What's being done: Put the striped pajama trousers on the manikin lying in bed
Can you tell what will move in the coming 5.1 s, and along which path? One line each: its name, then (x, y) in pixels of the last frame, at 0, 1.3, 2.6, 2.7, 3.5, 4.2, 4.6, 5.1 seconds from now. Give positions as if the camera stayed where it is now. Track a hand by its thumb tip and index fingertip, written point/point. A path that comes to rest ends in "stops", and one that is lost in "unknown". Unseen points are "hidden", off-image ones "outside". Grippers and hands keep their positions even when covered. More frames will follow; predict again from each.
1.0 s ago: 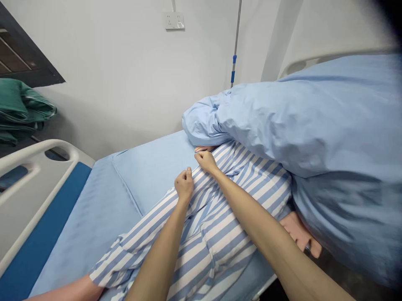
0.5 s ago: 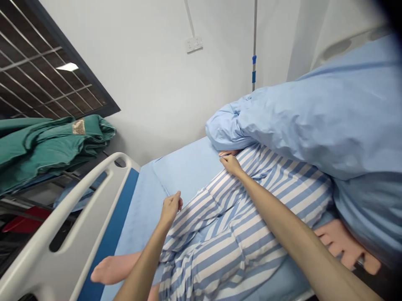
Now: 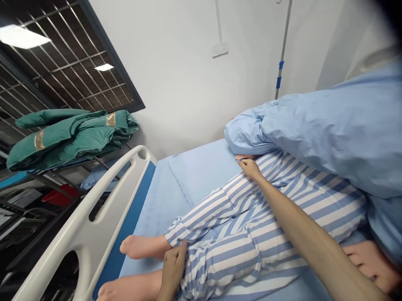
blue and white striped pajama trousers: (258, 224) (254, 238) (245, 241) (244, 241) (244, 247) (241, 237) (238, 240) (242, 237)
left hand: (188, 242)/(184, 261) (169, 263)/(171, 266) (190, 243)/(195, 255) (190, 243)/(195, 256) (191, 218)/(190, 236) (210, 230)/(213, 244) (215, 231)/(213, 245) (218, 233)/(215, 248)
right hand: (239, 162)/(244, 168) (179, 250)/(182, 261) (198, 228)/(207, 241) (200, 231)/(209, 243) (209, 229)/(216, 242) (212, 226)/(219, 238) (224, 213)/(234, 227) (229, 222)/(238, 235)

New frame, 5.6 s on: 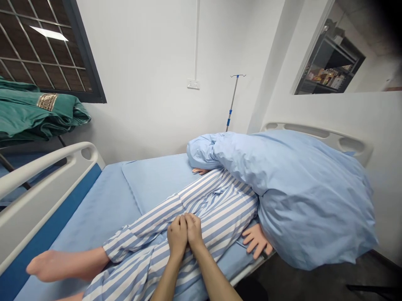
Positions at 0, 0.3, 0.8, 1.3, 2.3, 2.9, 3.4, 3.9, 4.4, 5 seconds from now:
blue and white striped pajama trousers: (187, 227) (185, 228) (186, 230) (192, 223) (196, 220) (196, 219) (198, 219) (198, 218) (195, 221) (191, 224)
left hand: (184, 216)/(186, 225) (183, 217)/(185, 226) (184, 219)/(185, 229) (189, 218)/(186, 228) (205, 208)/(210, 213) (207, 208)/(209, 220) (210, 207)/(208, 217) (218, 198)/(220, 206) (219, 201)/(222, 210) (222, 204)/(222, 213)
right hand: (187, 213)/(190, 223) (186, 214)/(189, 223) (196, 196)/(201, 205) (203, 205)/(207, 216) (209, 204)/(212, 214) (219, 197)/(225, 204) (219, 199)/(224, 207) (221, 198)/(225, 206) (221, 196)/(226, 204) (223, 197)/(229, 201)

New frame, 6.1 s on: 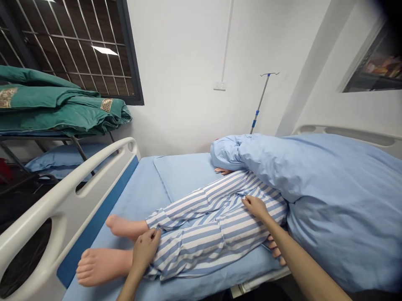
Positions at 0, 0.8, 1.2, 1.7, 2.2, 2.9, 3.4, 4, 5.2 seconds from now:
left hand: (159, 231)/(156, 242) (148, 230)/(150, 240) (149, 223)/(148, 235) (156, 223)/(158, 232) (157, 224)/(159, 232) (166, 226)/(163, 237) (174, 218)/(175, 228) (175, 221)/(179, 229) (183, 208)/(182, 219)
right hand: (245, 200)/(249, 205) (154, 226)/(158, 238) (156, 224)/(158, 237) (159, 222)/(157, 234) (162, 221)/(162, 235) (174, 220)/(177, 231) (177, 218)/(177, 230) (179, 215)/(181, 227) (186, 219)/(187, 230)

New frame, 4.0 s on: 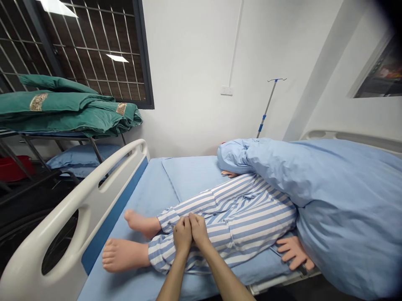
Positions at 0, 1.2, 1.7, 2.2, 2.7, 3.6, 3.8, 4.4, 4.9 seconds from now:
left hand: (186, 217)/(190, 225) (195, 205)/(194, 215) (196, 219)/(198, 228) (197, 221)/(199, 231) (199, 221)/(199, 233) (203, 214)/(204, 224) (203, 215)/(204, 224) (205, 216)/(204, 227) (206, 216)/(205, 226)
right hand: (191, 212)/(192, 224) (197, 216)/(198, 227) (199, 216)/(201, 226) (202, 206)/(205, 218) (204, 212)/(206, 223) (205, 213)/(205, 221) (205, 213)/(205, 222) (211, 207)/(213, 218) (213, 209)/(215, 220)

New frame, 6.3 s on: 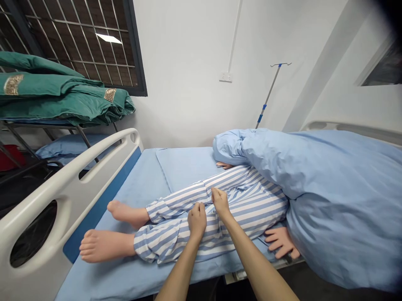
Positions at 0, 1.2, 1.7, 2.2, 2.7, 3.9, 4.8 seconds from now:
left hand: (201, 203)/(204, 212) (212, 200)/(212, 209) (213, 203)/(212, 210) (214, 204)/(214, 211) (223, 196)/(221, 202) (231, 199)/(232, 207) (238, 184)/(242, 195)
right hand: (213, 189)/(215, 200) (215, 194)/(217, 202) (222, 188)/(224, 198) (230, 196)/(236, 205) (232, 195)/(236, 204) (244, 186)/(248, 196) (245, 190)/(248, 199)

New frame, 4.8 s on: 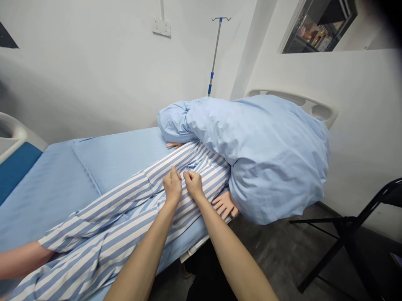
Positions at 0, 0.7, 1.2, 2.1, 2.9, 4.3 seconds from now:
blue and white striped pajama trousers: (157, 205) (153, 207) (151, 207) (159, 203) (145, 215) (144, 213)
left hand: (174, 168)/(181, 180) (182, 175)/(189, 180) (187, 181)/(187, 187) (63, 224)/(56, 241) (37, 260)/(36, 276) (16, 250)/(27, 260)
right hand: (186, 172)/(190, 181) (186, 172)/(187, 181) (195, 160)/(200, 169) (194, 165)/(198, 174) (80, 207)/(95, 215) (42, 245)/(36, 263)

